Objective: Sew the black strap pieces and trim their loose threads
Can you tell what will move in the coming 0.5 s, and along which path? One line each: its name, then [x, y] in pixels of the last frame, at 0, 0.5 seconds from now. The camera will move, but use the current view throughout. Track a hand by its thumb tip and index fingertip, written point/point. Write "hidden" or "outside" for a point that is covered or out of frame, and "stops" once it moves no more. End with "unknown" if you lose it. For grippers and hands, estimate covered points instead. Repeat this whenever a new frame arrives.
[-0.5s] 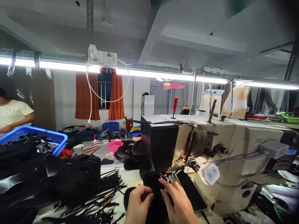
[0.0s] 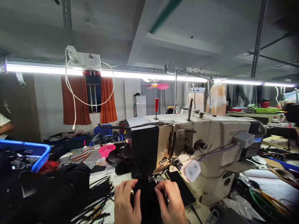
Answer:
left hand: [137, 188]/[137, 181] [148, 185]/[147, 181]
right hand: [159, 188]/[157, 191] [160, 194]/[158, 195]

